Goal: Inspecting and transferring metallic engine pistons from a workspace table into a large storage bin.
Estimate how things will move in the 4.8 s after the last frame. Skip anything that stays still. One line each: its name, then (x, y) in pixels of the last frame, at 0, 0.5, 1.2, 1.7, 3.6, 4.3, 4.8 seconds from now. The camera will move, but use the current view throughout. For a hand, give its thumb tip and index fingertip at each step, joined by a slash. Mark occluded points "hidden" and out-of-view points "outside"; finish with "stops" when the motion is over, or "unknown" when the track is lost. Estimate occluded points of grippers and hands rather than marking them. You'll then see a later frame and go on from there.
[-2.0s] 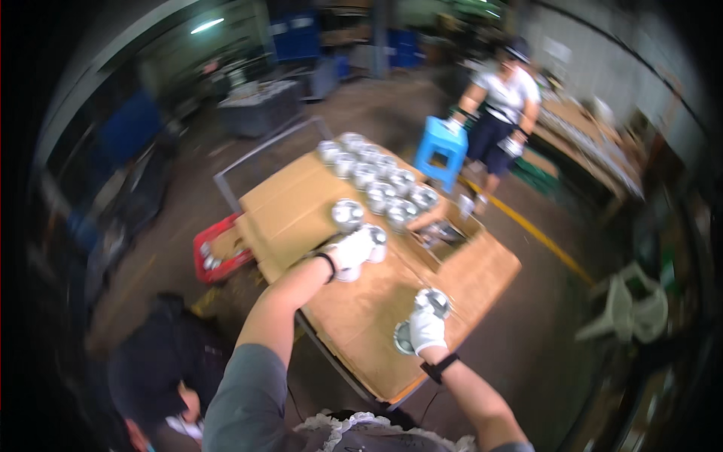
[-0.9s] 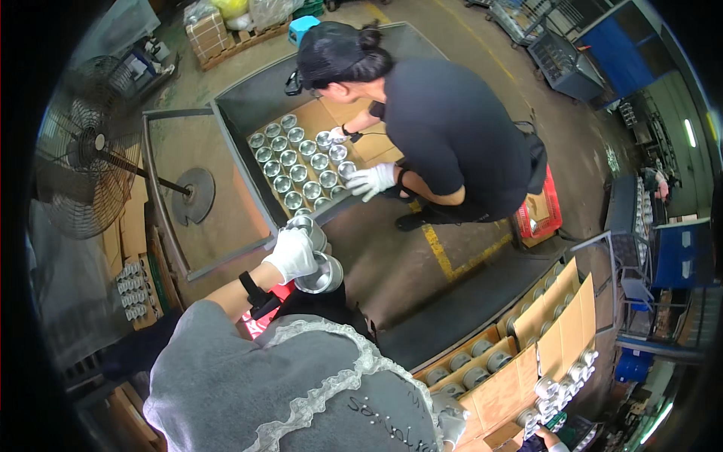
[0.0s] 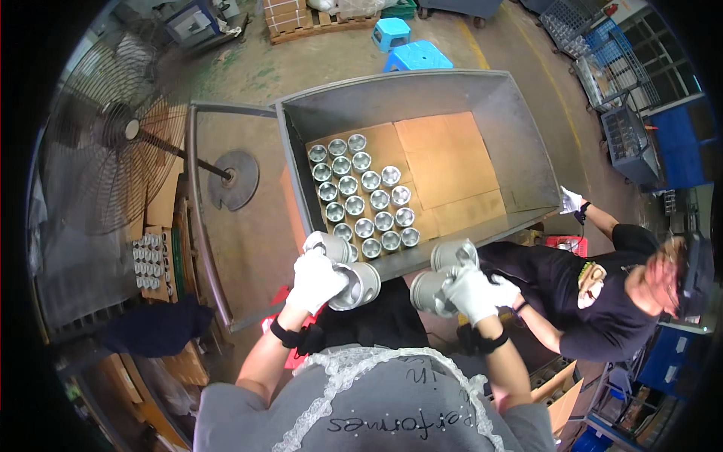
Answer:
pair of metal pistons: (342, 269) (377, 236) (385, 201) (377, 145) hidden hidden hidden
pair of metal pistons: (443, 275) (437, 215) (430, 225) (437, 198) hidden hidden hidden
left hand: (339, 271)/(328, 270) (373, 241)/(368, 239) (383, 203)/(380, 201) (377, 143)/(374, 140) (405, 342)/(404, 336) (405, 440)/(409, 439) outside/(417, 451)
right hand: (447, 280)/(446, 279) (434, 212)/(436, 215) (425, 228)/(424, 230) (472, 230)/(473, 224) (389, 433)/(395, 431) outside outside

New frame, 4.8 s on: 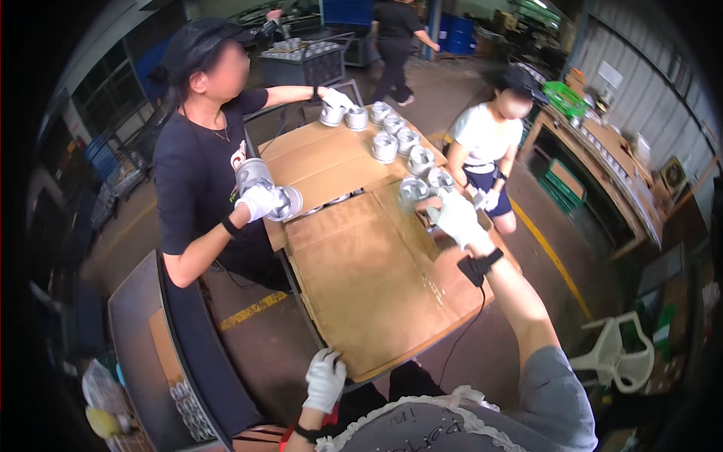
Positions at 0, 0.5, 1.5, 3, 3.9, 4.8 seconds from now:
pair of metal pistons: (426, 186) (417, 193) (351, 264) (352, 277) (330, 311) outside
pair of metal pistons: (402, 154) (402, 154) (402, 154) (369, 158) (409, 270) (279, 390)
left hand: (339, 363)/(336, 356) (345, 414)/(338, 411) (364, 297)/(365, 283) (363, 286)/(361, 288) (334, 312)/(335, 300) outside
right hand: (430, 209)/(432, 200) (414, 188)/(423, 182) (382, 168)/(386, 164) (355, 156)/(361, 154) (399, 282)/(405, 279) (268, 395)/(268, 391)

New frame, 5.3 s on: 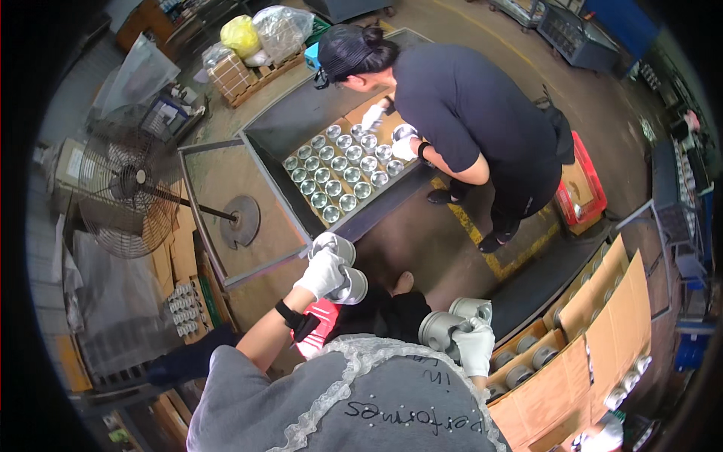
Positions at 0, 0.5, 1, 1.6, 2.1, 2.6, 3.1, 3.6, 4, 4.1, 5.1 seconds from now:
pair of metal pistons: (340, 268) (344, 238) (337, 236) (332, 247) (329, 243) (329, 192) (352, 149) (376, 165) (382, 149) (380, 147) (391, 143)
pair of metal pistons: (455, 323) (477, 296) (472, 285) (471, 284) (471, 279) (443, 209) (421, 121) (416, 167) (415, 167) (409, 160) (412, 160)
left hand: (337, 270)/(342, 268) (344, 241)/(347, 240) (334, 241)/(340, 240) (332, 249)/(335, 248) (331, 245)/(334, 245) (332, 199)/(339, 195) (355, 157)/(356, 155) (378, 174)/(382, 171) (382, 157)/(385, 156) (384, 153)/(387, 152) (386, 152)/(382, 149)
right hand: (459, 328)/(464, 329) (481, 304)/(482, 306) (477, 292)/(479, 293) (475, 290)/(478, 290) (475, 283)/(477, 283) (447, 209)/(445, 205) (421, 123)/(417, 126) (414, 167)/(418, 171) (415, 169)/(416, 171) (413, 159)/(414, 162) (472, 127)/(469, 128)

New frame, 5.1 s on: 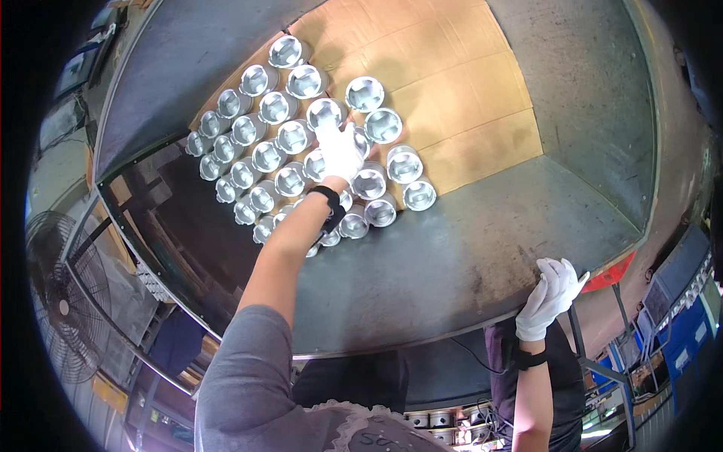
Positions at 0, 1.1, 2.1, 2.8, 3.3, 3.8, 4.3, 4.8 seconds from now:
pair of metal pistons: (374, 110) (348, 104) (371, 121) (371, 121) hidden hidden hidden hidden
left hand: (359, 134)/(353, 122) (385, 111)/(382, 105) (341, 200)/(339, 190) (314, 374)/(312, 368) (346, 358)/(347, 342) (372, 391)/(378, 381) (363, 413)/(365, 406) (400, 431)/(399, 420)
right hand: (545, 276)/(541, 264) (545, 276)/(539, 267) (547, 265)/(542, 257) (408, 377)/(416, 369) (386, 419)/(390, 412) (345, 436)/(349, 431) (351, 443)/(355, 441) (373, 448)/(378, 446)

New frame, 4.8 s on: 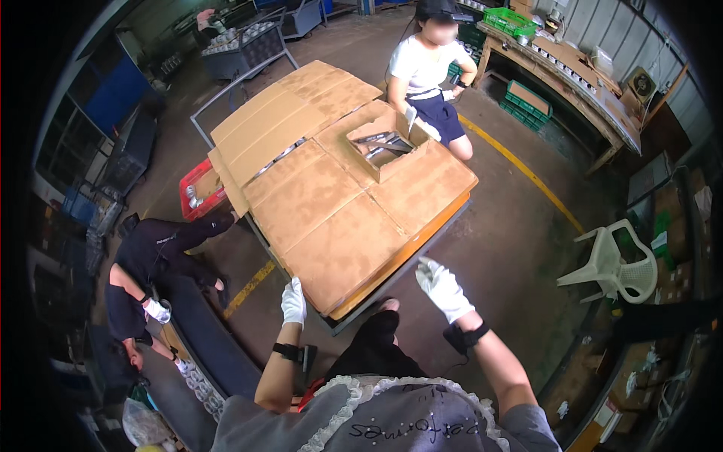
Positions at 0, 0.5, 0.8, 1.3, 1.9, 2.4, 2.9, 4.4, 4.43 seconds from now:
small cardboard box of tools: (387, 146) (387, 146) (363, 131) (288, 110) (288, 110) (288, 110) (288, 110) hidden hidden
large taped cardboard sheet: (356, 209) (356, 209) (350, 206) (348, 205) (366, 205) (380, 231) (362, 299) (358, 451) (357, 444)
left hand: (295, 278)/(296, 285) (294, 288)/(292, 295) (292, 287)/(301, 298) (290, 286)/(303, 303) (286, 298)/(295, 303) (345, 353)/(360, 354) (409, 433)/(412, 420) outside outside
right hand: (418, 273)/(421, 260) (400, 163)/(406, 178) (382, 145)/(384, 153) (315, 120)/(318, 124) (436, 153)/(441, 156) (458, 141)/(446, 149) (401, 164)/(388, 168) (329, 392)/(329, 386) (329, 388)/(329, 381)

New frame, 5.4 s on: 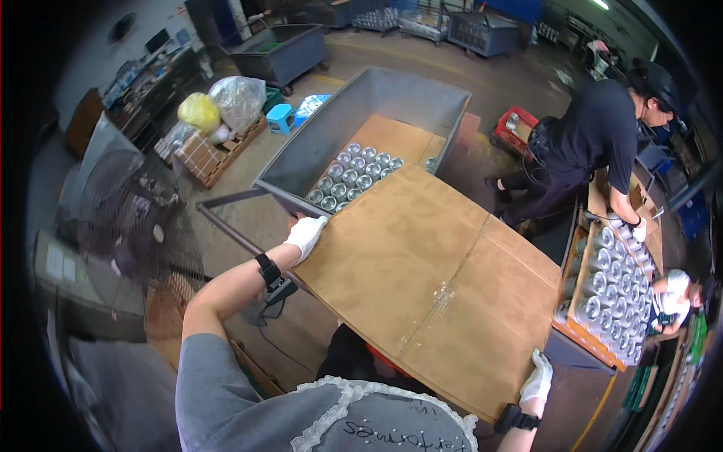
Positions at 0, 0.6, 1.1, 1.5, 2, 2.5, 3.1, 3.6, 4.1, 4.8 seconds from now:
large taped cardboard sheet: (435, 282) (350, 198) (355, 177) (363, 188) (354, 200) (356, 208) (371, 202) (366, 192) stops
left hand: (324, 219)/(321, 227) (258, 167)/(254, 176) (276, 140)/(272, 151) (300, 155)/(295, 164) (296, 168)/(292, 174) (302, 180)/(294, 191) (314, 167)/(315, 182) (312, 191)/(307, 189) (446, 394)/(450, 379) (500, 388)/(491, 378)
right hand: (537, 352)/(536, 349) (424, 218)/(432, 223) (417, 206)/(422, 216) (417, 211)/(418, 220) (408, 220)/(410, 230) (403, 232)/(405, 239) (417, 223)/(417, 227) (460, 239)/(454, 237) (446, 441)/(441, 443) (479, 436)/(479, 434)

